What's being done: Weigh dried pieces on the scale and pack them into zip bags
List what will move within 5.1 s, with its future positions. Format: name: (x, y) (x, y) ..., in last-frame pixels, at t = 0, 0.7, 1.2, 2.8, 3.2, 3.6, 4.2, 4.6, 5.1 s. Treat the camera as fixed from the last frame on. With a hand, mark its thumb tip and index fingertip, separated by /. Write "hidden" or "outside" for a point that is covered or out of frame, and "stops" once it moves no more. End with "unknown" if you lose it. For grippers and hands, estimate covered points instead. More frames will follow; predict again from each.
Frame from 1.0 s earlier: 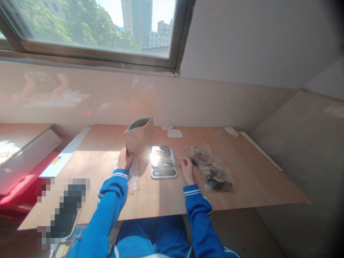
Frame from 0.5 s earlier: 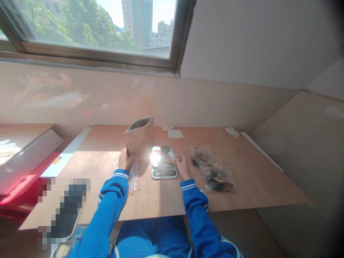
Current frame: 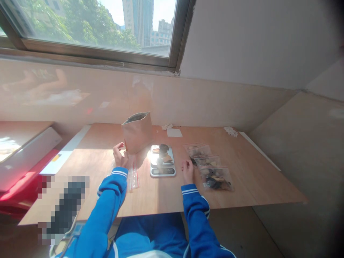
brown paper pouch with red label: (137, 133) (137, 133) (136, 132) (147, 152) (148, 152) (145, 149) (138, 134) stops
left hand: (125, 151)/(123, 144) (128, 167)/(127, 166) (135, 150)/(129, 143) (131, 150)/(134, 146) (131, 151)/(134, 146) (131, 151)/(134, 146) (134, 150)/(131, 146) stops

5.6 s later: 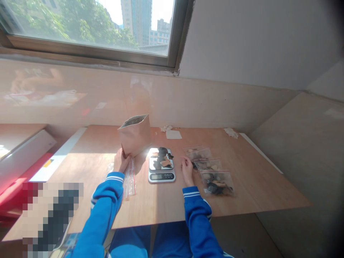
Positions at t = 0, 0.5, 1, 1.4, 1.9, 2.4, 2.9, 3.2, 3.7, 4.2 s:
clear zip bag: hidden (124, 177) (119, 178) (133, 172) (136, 173) (144, 165) (145, 167) stops
tan dried slice: (166, 163) (166, 163) (166, 163) (166, 163) (166, 162) (166, 162) (168, 160) (171, 161) (159, 159) hidden
left hand: (129, 155)/(127, 151) (118, 155)/(122, 151) (128, 178)/(125, 182) (139, 173)/(137, 179) (133, 165)/(130, 173) (143, 154)/(140, 162) (144, 156)/(141, 165) (144, 157)/(141, 166) (146, 160)/(149, 159) (140, 160)/(144, 159)
right hand: (183, 158)/(181, 157) (184, 166)/(184, 166) (187, 165)/(185, 163) (167, 170)/(164, 173) (163, 169)/(162, 173) (165, 160)/(167, 151) (169, 160)/(169, 157) (169, 160)/(172, 159) (153, 160)/(153, 156) (163, 157)/(158, 154)

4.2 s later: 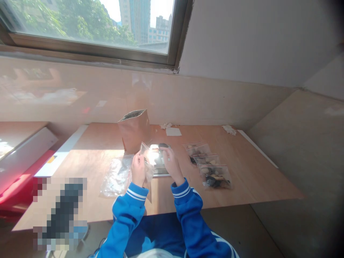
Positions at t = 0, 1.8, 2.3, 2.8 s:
round dark dried slice: (163, 146) (163, 146) (163, 146) (156, 149)
right hand: (163, 153)/(158, 149) (149, 163)/(150, 163) (167, 156)/(164, 153) (157, 149)/(155, 145)

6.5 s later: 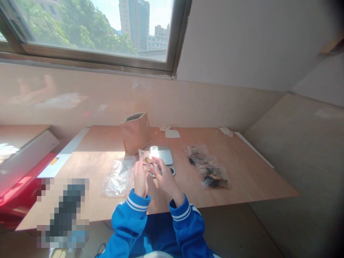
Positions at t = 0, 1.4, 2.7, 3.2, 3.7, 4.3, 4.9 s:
clear zip bag: (148, 164) (161, 174) (160, 176) stops
left hand: (142, 159)/(144, 166) (147, 166)/(148, 166) (153, 167)/(152, 168) (154, 168)/(152, 169) unknown
right hand: (151, 169)/(151, 158) (178, 166)/(174, 166) (169, 168)/(167, 167) (172, 168)/(170, 168) (168, 170)/(168, 169) (165, 171)/(165, 171) (161, 171)/(161, 172)

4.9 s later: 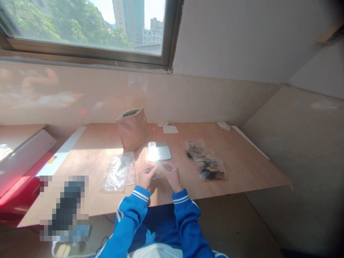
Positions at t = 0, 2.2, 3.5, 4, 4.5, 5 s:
brown paper pouch with red label: (133, 129) (132, 129) (145, 149) (145, 150) (144, 147) (143, 145)
clear zip bag: (159, 172) (184, 147) (181, 143) stops
left hand: (158, 167)/(157, 167) (134, 146)/(126, 141) (132, 148)/(132, 143) stops
right hand: (159, 166)/(159, 166) (177, 146)/(177, 143) unknown

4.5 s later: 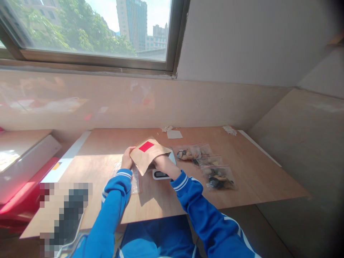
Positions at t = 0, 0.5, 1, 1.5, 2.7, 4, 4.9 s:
dark dried chunk: hidden hidden (164, 150) (175, 146) (170, 152) (172, 151) hidden
right hand: (151, 159)/(144, 153) (161, 157)/(154, 157) (166, 151)/(161, 149) (171, 148)/(174, 145) (168, 153)/(167, 146) (170, 151)/(170, 149) (154, 151)/(146, 153)

